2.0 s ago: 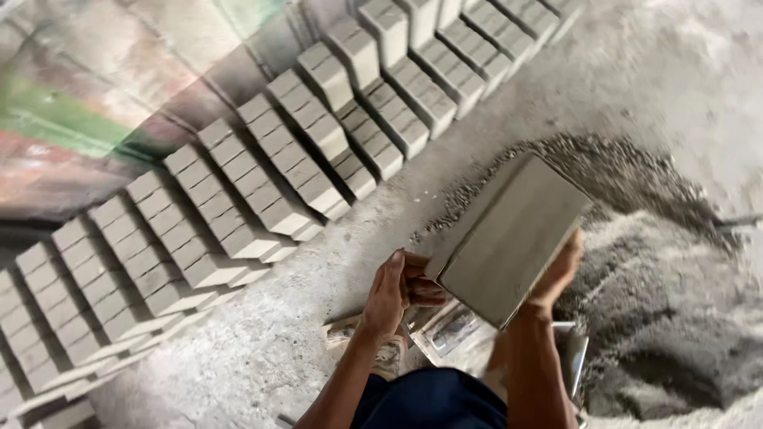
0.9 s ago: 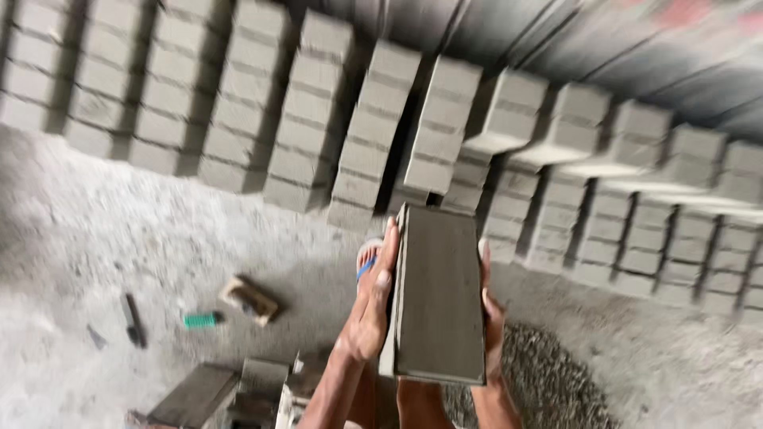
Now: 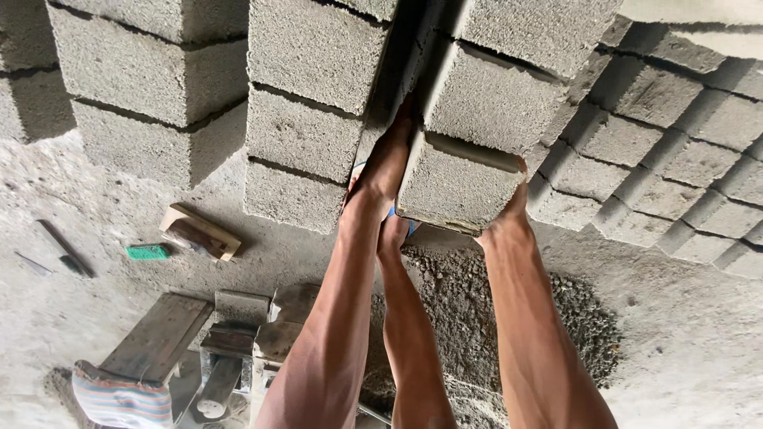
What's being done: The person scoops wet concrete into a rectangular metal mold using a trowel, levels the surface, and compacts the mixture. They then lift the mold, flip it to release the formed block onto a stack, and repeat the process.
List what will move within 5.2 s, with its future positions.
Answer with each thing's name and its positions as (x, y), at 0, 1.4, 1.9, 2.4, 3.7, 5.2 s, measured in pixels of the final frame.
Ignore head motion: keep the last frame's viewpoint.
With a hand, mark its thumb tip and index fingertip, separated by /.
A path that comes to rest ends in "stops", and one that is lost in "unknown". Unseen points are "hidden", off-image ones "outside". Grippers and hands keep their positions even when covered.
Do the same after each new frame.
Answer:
gray concrete block: (459, 185) (445, 174) (445, 174) hidden hidden hidden
left hand: (408, 109)/(412, 95) outside outside outside outside (229, 351)/(232, 340)
right hand: (496, 211)/(490, 187) outside outside outside outside (224, 396)/(223, 392)

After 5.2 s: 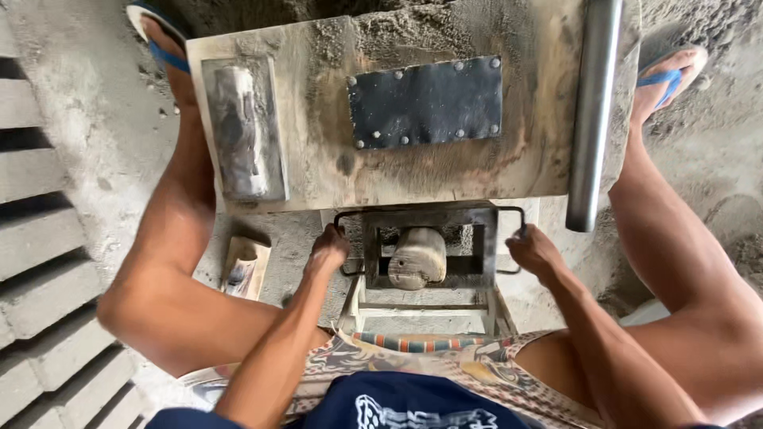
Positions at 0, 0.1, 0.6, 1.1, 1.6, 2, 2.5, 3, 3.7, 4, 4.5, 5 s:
rectangular metal mold with handles: (429, 248) (430, 264) (416, 129) (435, 99) stops
flat metal scoop plate: outside outside outside outside outside outside outside outside outside outside (584, 18) (491, 77)
left hand: (352, 251)/(339, 249) (336, 254)/(332, 259) (247, 123)/(273, 139) outside outside outside outside outside outside outside (369, 11)/outside (328, 32)/outside
right hand: (505, 251)/(514, 252) (524, 259)/(532, 265) (603, 88)/(574, 130) outside outside outside outside outside outside outside (683, 77)/(629, 59) (582, 93)/(545, 87)

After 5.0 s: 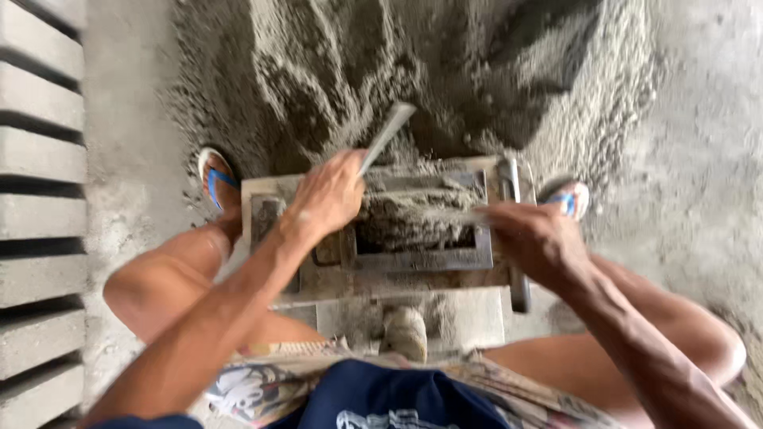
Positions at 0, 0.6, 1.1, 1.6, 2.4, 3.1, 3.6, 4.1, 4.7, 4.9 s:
flat metal scoop plate: (385, 137) (377, 188) (425, 202) (292, 232) (386, 114) stops
flat metal scoop plate: (447, 217) (444, 191) (416, 235) (532, 222) (446, 106) stops
wooden tamper block with handle: hidden hidden hidden (254, 320) hidden hidden (213, 376) (181, 343) (407, 218) (445, 210)
left hand: (358, 190)/(367, 171) (392, 254)/(372, 232) (382, 219)/(421, 208) (297, 264)/(292, 258) (326, 132)/(319, 148) (245, 203)/(256, 202) (215, 346)/(212, 342) (200, 342)/(177, 326) (439, 235)/(416, 199) (482, 235)/(456, 199)
right hand: (493, 227)/(474, 223) (454, 239)/(442, 214) (453, 241)/(443, 242) (534, 238)/(533, 254) (510, 142)/(508, 143) (479, 181)/(479, 191) (137, 319)/(155, 310) (110, 318)/(109, 314) (512, 218)/(525, 211) (505, 225)/(520, 223)

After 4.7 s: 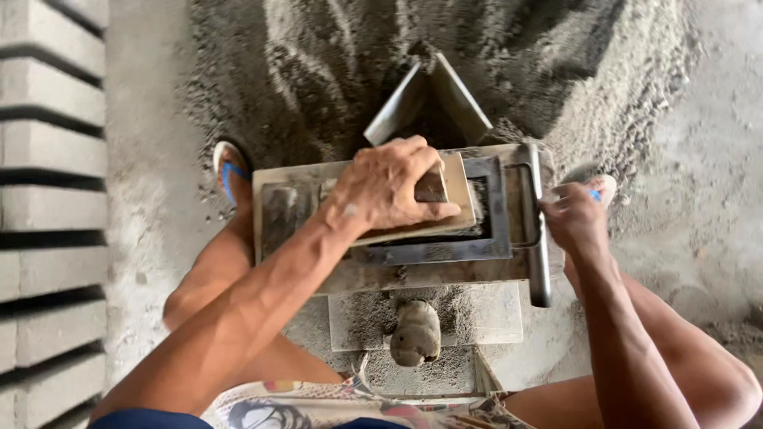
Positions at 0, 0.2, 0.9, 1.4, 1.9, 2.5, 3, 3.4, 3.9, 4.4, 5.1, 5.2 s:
wooden tamper block with handle: (417, 197) (462, 189) (453, 201) (418, 215) (417, 215) (423, 209) (426, 221) (431, 226) (448, 212) (441, 220) (81, 354) (136, 354)
steel pipe: (535, 224) (536, 222) (613, 184) (489, 254) (479, 235) (503, 214) (453, 258) (451, 273) (538, 226) (519, 212) stops
left hand: (453, 217)/(428, 180) (500, 219)/(471, 181) (492, 226)/(470, 185) (396, 254)/(387, 185) (395, 256)/(388, 188) (397, 258)/(384, 189) (394, 262)/(385, 192) (394, 262)/(383, 190) (455, 241)/(439, 196) (451, 234)/(437, 198) (174, 329)/(134, 310) (205, 344)/(177, 328)
right hand: (532, 205)/(547, 198) (524, 213)/(541, 212) (632, 147)/(594, 173) (462, 209)/(457, 238) (465, 213)/(460, 241) (486, 226)/(483, 241) (451, 233)/(449, 249) (446, 241)/(440, 269) (556, 249)/(558, 234) (500, 213)/(489, 197) (128, 319)/(126, 305) (168, 335)/(169, 323)

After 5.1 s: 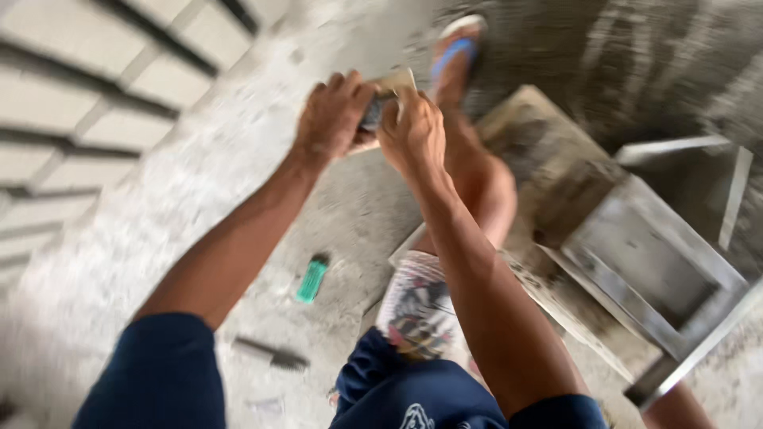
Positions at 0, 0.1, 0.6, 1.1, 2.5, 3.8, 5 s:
wooden tamper block with handle: (376, 110) (364, 144) (350, 181) stops
wide metal scraper tray: hidden hidden hidden hidden outside outside (689, 293)
left hand: (378, 146)/(378, 99) (356, 172)/(354, 138) (449, 94)/(444, 74) (660, 241)/(685, 200) outside outside (673, 228)/(689, 203)
right hand: (400, 112)/(399, 96) (372, 146)/(372, 135) (487, 120)/(476, 92) (711, 290)/outside outside outside (679, 304)/(748, 301)

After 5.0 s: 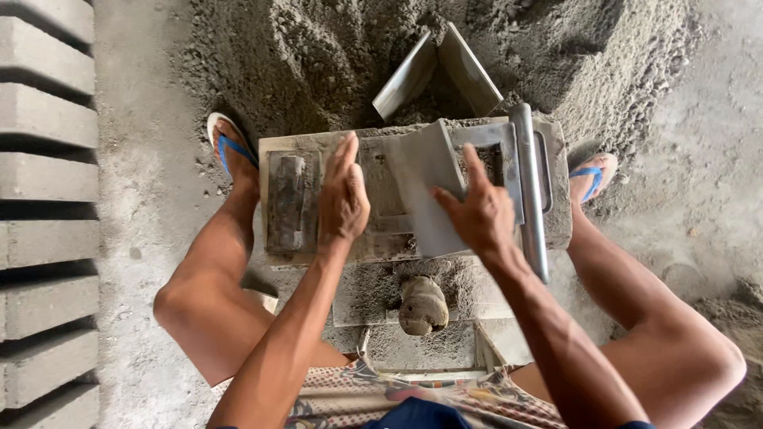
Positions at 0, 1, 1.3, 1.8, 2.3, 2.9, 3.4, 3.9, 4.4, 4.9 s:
wide metal scraper tray: (429, 188) (480, 154) (489, 177) (428, 189) (527, 134) (487, 185) (389, 200) (543, 137) (503, 172) outside
left hand: (354, 175)/(357, 144) (390, 173)/(388, 143) (380, 180)/(382, 148) (360, 180)/(361, 148) (390, 176)/(393, 144) (371, 183)/(375, 150) (331, 180)/(331, 148) (383, 179)/(385, 146) (391, 180)/(394, 147) outside
right hand: (432, 201)/(462, 154) (493, 147)/(503, 134) (488, 190)/(517, 187) (427, 203)/(459, 167) (534, 153)/(559, 140) (480, 192)/(510, 184) (400, 204)/(419, 190) (543, 146)/(566, 137) (509, 190)/(533, 182) outside

